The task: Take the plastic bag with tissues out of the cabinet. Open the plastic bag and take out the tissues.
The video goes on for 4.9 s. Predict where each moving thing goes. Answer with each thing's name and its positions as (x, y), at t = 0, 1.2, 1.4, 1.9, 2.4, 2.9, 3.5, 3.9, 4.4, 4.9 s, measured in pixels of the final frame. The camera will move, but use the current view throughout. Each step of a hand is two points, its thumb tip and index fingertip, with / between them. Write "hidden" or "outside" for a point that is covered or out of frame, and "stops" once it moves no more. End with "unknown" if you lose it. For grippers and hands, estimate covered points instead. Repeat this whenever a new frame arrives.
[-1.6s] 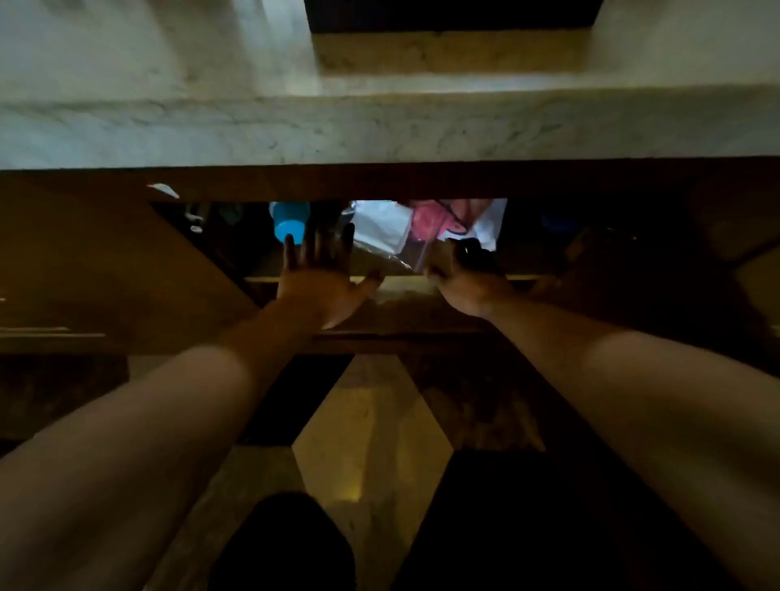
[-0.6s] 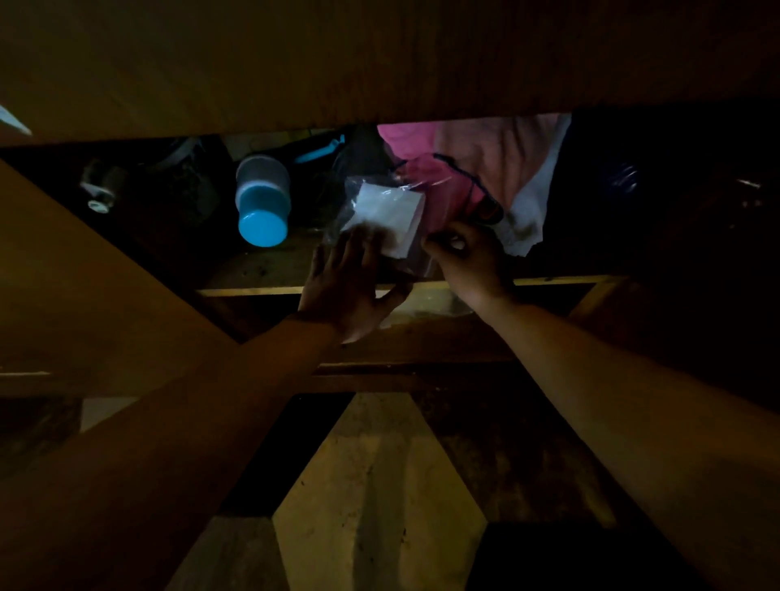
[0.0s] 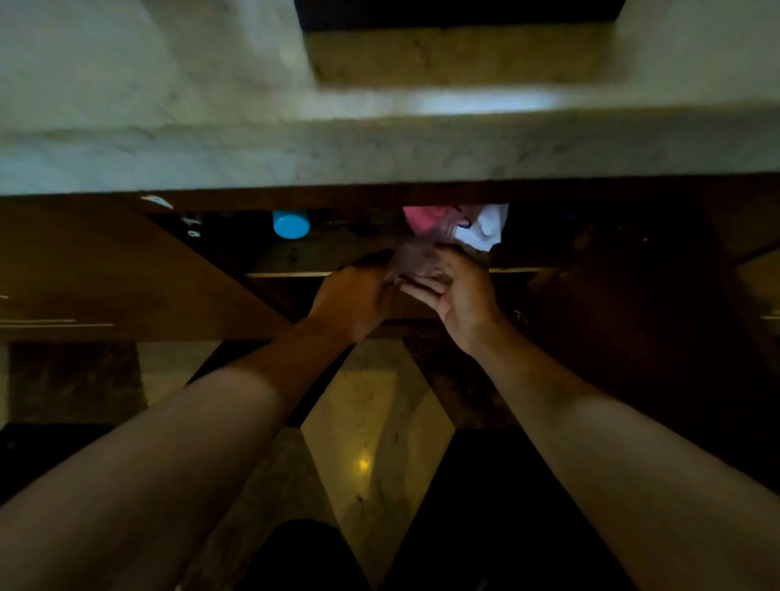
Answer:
clear plastic zip bag: (408, 262) hidden hidden hidden outside outside outside outside outside outside

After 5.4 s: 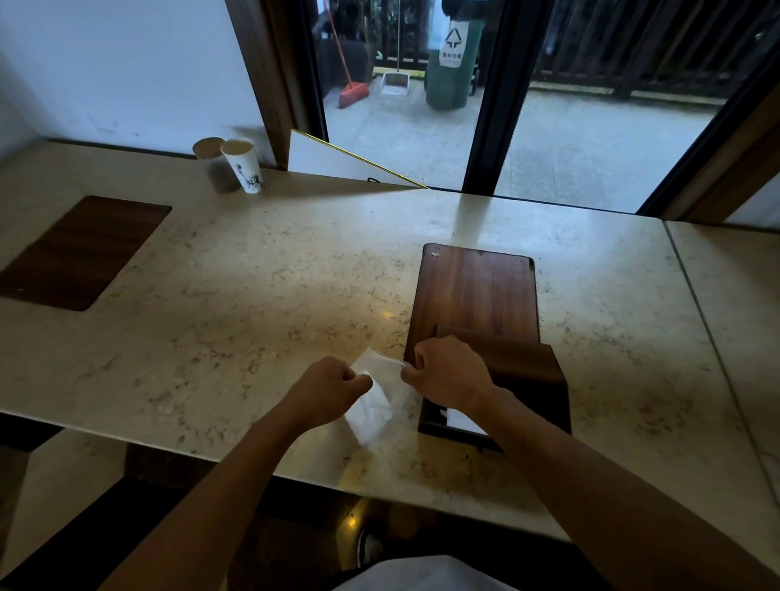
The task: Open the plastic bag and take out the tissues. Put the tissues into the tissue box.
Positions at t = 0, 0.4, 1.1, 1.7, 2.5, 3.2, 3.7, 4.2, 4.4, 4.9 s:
clear plastic zip bag: (374, 397) (375, 407) (374, 386) (377, 390) (386, 389) (336, 368) (335, 395) (358, 401) (368, 389) (368, 389)
stack of white tissues: (368, 411) (375, 421) (364, 395) (362, 392) (386, 386) (441, 370) (451, 368) (457, 371) (458, 370) (447, 382)
left hand: (364, 383)/(347, 401) (373, 378)/(366, 408) (354, 364)/(347, 379) (364, 398)/(367, 373) (369, 386)/(371, 381) (317, 386)/(319, 379) (330, 409)/(337, 410) (369, 427)/(366, 458) (382, 450)/(380, 481) (404, 349)/(437, 375)
right hand: (401, 365)/(420, 376) (389, 371)/(386, 384) (392, 377)/(381, 351) (405, 397)/(401, 388) (410, 386)/(406, 380) (464, 370)/(460, 358) (474, 371)/(471, 360) (479, 375)/(476, 363) (478, 373)/(476, 363) (474, 387)/(466, 374)

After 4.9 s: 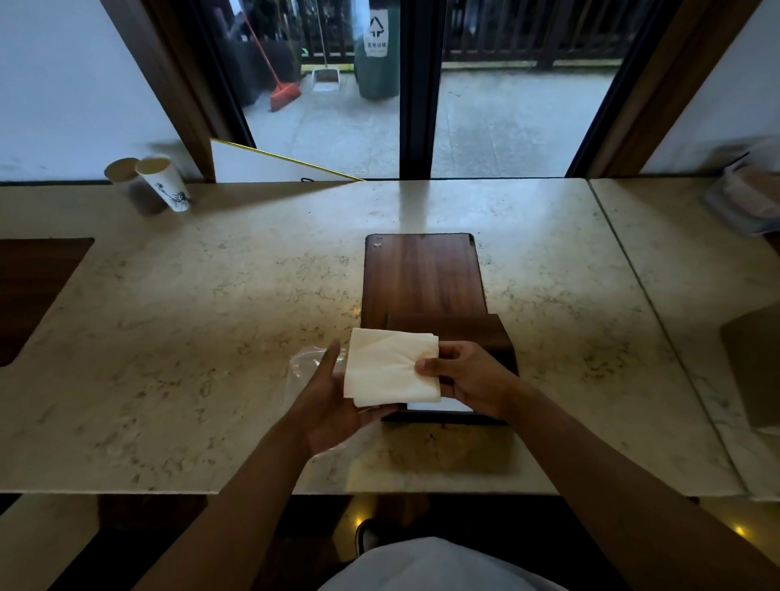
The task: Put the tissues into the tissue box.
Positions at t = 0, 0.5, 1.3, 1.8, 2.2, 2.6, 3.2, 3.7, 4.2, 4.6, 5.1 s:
stack of white tissues: (391, 367) (423, 377) (439, 380) (440, 383) (444, 383) stops
left hand: (345, 343)/(385, 362) (400, 372)/(400, 365) (416, 365)/(407, 371) (427, 376)/(413, 376) (430, 372)/(410, 375) (438, 375)/(415, 379) (434, 364)/(416, 368) (389, 334)/(387, 331) (385, 344)/(390, 338) (386, 345)/(379, 334) (376, 336)/(383, 341)
right hand: (417, 367)/(411, 355) (445, 369)/(442, 360) (466, 377)/(463, 371) (467, 379)/(469, 376) (466, 375)/(476, 381) (469, 376)/(478, 382) (473, 368)/(483, 376) (502, 332)/(499, 333) (504, 348)/(509, 341) (503, 349)/(509, 339) (526, 331)/(518, 340)

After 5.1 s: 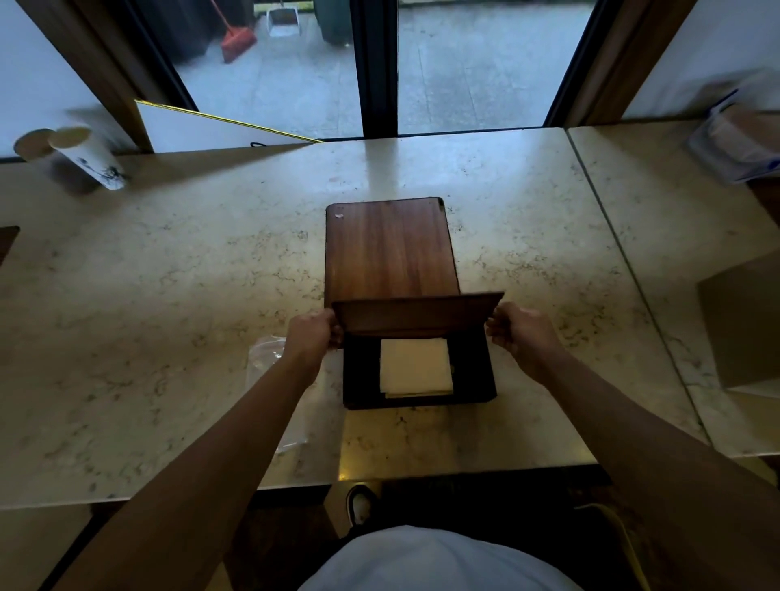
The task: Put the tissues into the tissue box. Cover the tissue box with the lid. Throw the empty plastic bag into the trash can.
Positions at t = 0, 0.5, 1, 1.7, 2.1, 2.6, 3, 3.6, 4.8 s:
clear plastic zip bag: (272, 380) (272, 380) (272, 380) (272, 380) (272, 380) (272, 380) (272, 380) (272, 380) (265, 396)
stack of white tissues: (416, 367) hidden hidden hidden hidden (412, 346) (410, 376) (411, 375) hidden
dark brown tissue box with flap lid: (418, 357) (419, 366) (417, 367) (417, 368) (417, 355) (414, 362) (410, 379) (409, 379) (422, 377)
left hand: (335, 321)/(343, 327) (346, 350)/(341, 345) (349, 354)/(344, 358) (354, 324)/(353, 367) (343, 321)/(350, 339) (339, 364)/(332, 355) (340, 404)/(324, 365) (333, 390)/(323, 368) (241, 403)/(235, 399)
right hand: (495, 306)/(486, 316) (490, 346)/(486, 342) (488, 339)/(483, 347) (476, 321)/(477, 362) (478, 307)/(476, 332) (482, 346)/(482, 335) (480, 390)/(482, 351) (471, 363)/(475, 330) (287, 381)/(301, 381)

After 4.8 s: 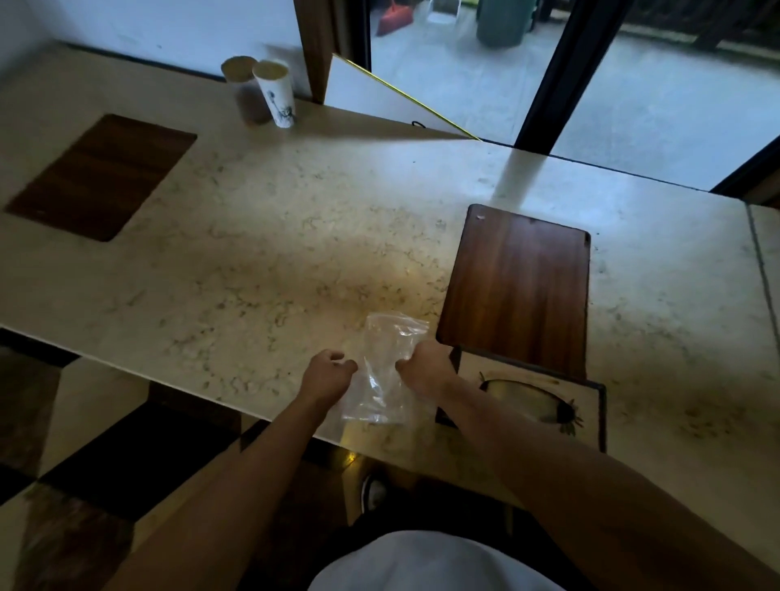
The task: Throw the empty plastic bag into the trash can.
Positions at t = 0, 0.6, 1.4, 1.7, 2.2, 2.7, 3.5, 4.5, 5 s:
clear plastic zip bag: (385, 368) (380, 369) (412, 400) (411, 393) (409, 395) (408, 393) (419, 407) (444, 369) (438, 377)
left hand: (353, 363)/(343, 357) (358, 363)/(358, 372) (391, 366)/(397, 363) (391, 363)/(395, 360) (377, 344)/(384, 348) (379, 337)/(389, 345) (424, 353)/(426, 352) (410, 365)/(409, 355) (411, 371)/(415, 340)
right hand: (401, 361)/(410, 365) (407, 368)/(401, 368) (445, 341)/(434, 348) (445, 342)/(438, 361) (445, 366)/(442, 374) (449, 355)/(442, 368) (442, 372)/(430, 368) (486, 336)/(480, 331) (463, 390)/(470, 344)

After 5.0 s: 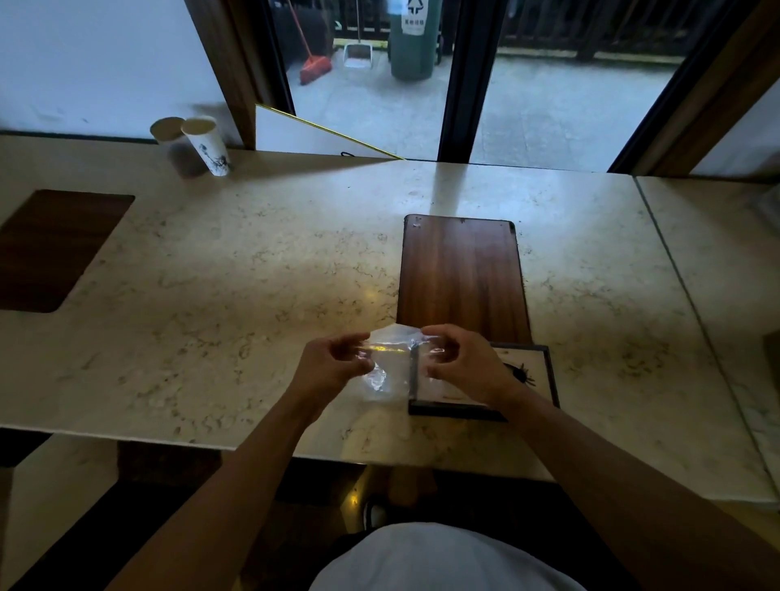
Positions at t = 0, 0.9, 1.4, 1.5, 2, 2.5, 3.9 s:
clear plastic zip bag: (396, 363) (516, 374) (749, 491) outside outside outside outside
left hand: (371, 364)/(370, 336) (497, 364)/(499, 363) (720, 461)/(724, 464) (760, 491)/(755, 489) outside outside (629, 588)/(617, 577)
right hand: (422, 371)/(421, 330) (568, 361)/(570, 366) outside outside outside outside outside

